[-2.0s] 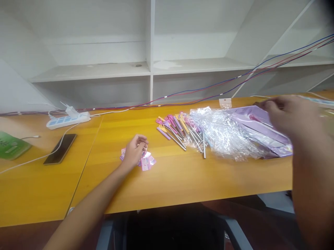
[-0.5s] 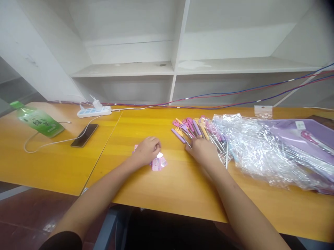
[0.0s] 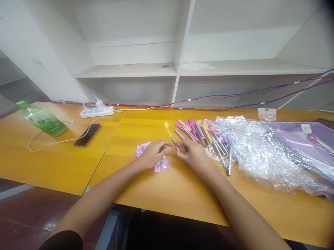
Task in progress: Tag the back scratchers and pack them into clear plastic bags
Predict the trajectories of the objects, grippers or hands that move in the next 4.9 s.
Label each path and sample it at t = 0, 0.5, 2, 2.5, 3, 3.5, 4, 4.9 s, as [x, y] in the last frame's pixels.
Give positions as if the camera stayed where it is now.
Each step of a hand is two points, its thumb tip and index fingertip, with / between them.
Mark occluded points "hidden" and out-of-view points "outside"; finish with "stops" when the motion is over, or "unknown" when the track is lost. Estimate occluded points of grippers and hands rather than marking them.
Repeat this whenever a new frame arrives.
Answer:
yellow telescopic back scratcher: [173, 140] [163, 146] [153, 147] [196, 145] [211, 140] [205, 141] [199, 143] [199, 144]
yellow handle grip: [208, 135] [208, 135] [165, 160] [165, 160] [170, 152] stops
left hand: [170, 148]/[171, 149] [167, 142]/[166, 150] [163, 137]/[162, 151] [172, 161]/[176, 151] [174, 153]/[177, 152] [170, 152]/[174, 149] stops
right hand: [178, 149]/[179, 151] [189, 137]/[187, 141] [166, 152]/[172, 158] [199, 131]/[206, 144] [209, 128]/[214, 141] [208, 128]/[212, 143] [211, 129]/[212, 145] [205, 135]/[205, 140]

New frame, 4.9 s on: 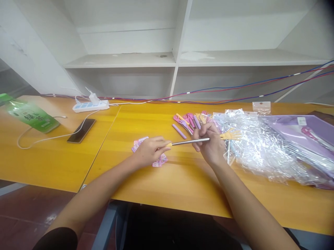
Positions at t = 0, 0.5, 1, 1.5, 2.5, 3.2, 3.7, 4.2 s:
yellow telescopic back scratcher: [204, 140] [199, 142] [193, 145] [187, 141] [181, 146] [173, 145] [215, 154] [217, 142]
left hand: [170, 148]/[172, 146] [170, 149]/[173, 147] [172, 151]/[174, 151] [170, 147]/[169, 145] [171, 151]/[170, 151] [158, 147]/[156, 146] [116, 146]/[115, 147] [131, 139]/[126, 139]
right hand: [204, 129]/[204, 134] [199, 131]/[199, 137] [191, 135]/[191, 141] [189, 129]/[196, 143] [182, 134]/[185, 151] [183, 143]/[185, 146] unknown

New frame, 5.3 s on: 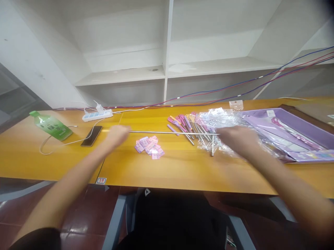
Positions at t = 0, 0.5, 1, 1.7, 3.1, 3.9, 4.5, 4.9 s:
yellow telescopic back scratcher: [174, 133] [191, 143] [171, 142] [173, 138] [175, 138] [233, 128] [245, 125] [228, 125]
yellow handle grip: hidden hidden hidden [140, 133] hidden [239, 138] [244, 137] [238, 132]
left hand: [127, 134]/[129, 137] [124, 137]/[121, 141] [162, 145]/[162, 146] [153, 138]/[153, 140] [174, 140]/[168, 141] [157, 137]/[158, 140] [150, 136]/[152, 137] [152, 138]/[155, 140]
right hand: [219, 137]/[220, 142] [253, 142]/[254, 147] [177, 142]/[174, 144] [191, 140]/[189, 144] [182, 135]/[179, 133] [244, 140]/[233, 143] [238, 136]/[241, 142] [225, 131]/[242, 131]

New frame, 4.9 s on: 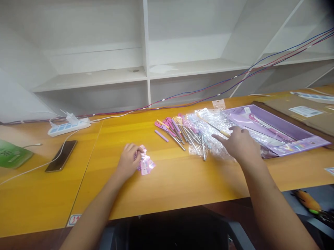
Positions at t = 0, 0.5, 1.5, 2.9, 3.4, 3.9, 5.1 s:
yellow telescopic back scratcher: [215, 128] [182, 149] [255, 120] [164, 137] [165, 138] [159, 143] [149, 153]
yellow handle grip: [225, 134] [195, 152] [256, 135] [164, 148] [166, 150] [162, 155] hidden
clear plastic bag: hidden hidden [242, 93] [144, 140] [149, 146] [130, 140] [106, 134]
left hand: [139, 152]/[142, 154] [140, 152]/[143, 154] [143, 152]/[145, 154] [154, 159]/[154, 149] [146, 153]/[143, 151] [141, 155]/[140, 149] [116, 138]/[111, 134]
right hand: [213, 134]/[228, 132] [186, 155]/[196, 145] [239, 127]/[242, 130] [153, 150]/[153, 150] [155, 155]/[157, 154] [152, 160]/[154, 160] [154, 154]/[164, 164]

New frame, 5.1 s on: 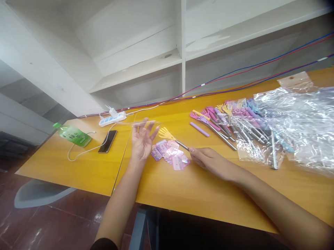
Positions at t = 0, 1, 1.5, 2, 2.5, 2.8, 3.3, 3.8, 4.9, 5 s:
yellow telescopic back scratcher: [182, 145] [185, 143] [183, 145] [185, 144] [184, 144] [181, 145] [175, 148] stops
yellow handle grip: hidden hidden hidden hidden hidden [190, 153] [189, 161] [186, 159] stops
clear plastic bag: [137, 124] [152, 130] [154, 128] [161, 131] [166, 132] [169, 137] [164, 141] [161, 138] [156, 135] [155, 135]
left hand: [147, 128]/[141, 123] [163, 135]/[153, 128] [156, 131]/[153, 130] [161, 136]/[159, 133] [164, 136]/[167, 138] [177, 145]/[176, 146] [169, 137]/[173, 139] [156, 130]/[159, 125] stops
right hand: [189, 147]/[202, 161] [190, 146]/[203, 159] [189, 148]/[201, 161] [190, 147]/[201, 160] [189, 148]/[199, 160] [190, 153]/[200, 166] [184, 155]/[185, 168] [184, 155]/[181, 166] [182, 153]/[183, 142] [182, 154]/[183, 141]

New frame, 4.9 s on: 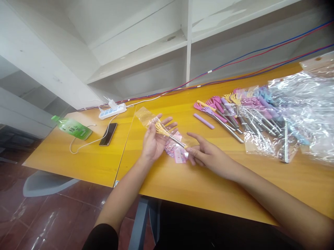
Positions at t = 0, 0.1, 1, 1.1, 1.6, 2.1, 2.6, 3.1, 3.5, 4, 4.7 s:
yellow telescopic back scratcher: [177, 142] [177, 141] [179, 140] [179, 140] [175, 140] [170, 130] [168, 130] [165, 130] [161, 128] stops
yellow handle grip: [188, 149] [188, 150] [189, 147] [189, 147] [187, 147] [187, 135] [185, 137] [182, 138] [179, 136] [178, 139] [175, 139]
clear plastic bag: [157, 128] [155, 127] [153, 125] [152, 124] [147, 125] [140, 121] [141, 121] [150, 124] [151, 123] [159, 124] [159, 124]
left hand: [154, 121]/[160, 115] [154, 121]/[160, 114] [167, 127]/[178, 126] [168, 127]/[179, 126] [151, 120]/[158, 116] [152, 120]/[156, 116] [162, 125]/[170, 120] [173, 131]/[181, 126] [169, 128]/[176, 124] [177, 135]/[182, 130] [174, 134]/[179, 129]
right hand: [185, 146]/[185, 134] [184, 147]/[185, 133] [186, 146]/[187, 130] [185, 147]/[187, 130] [186, 147]/[187, 136] [194, 138]/[198, 141] [192, 141]/[193, 142] [190, 147]/[194, 145] [195, 145]/[192, 145] [190, 150]/[192, 152] [193, 149]/[188, 151]

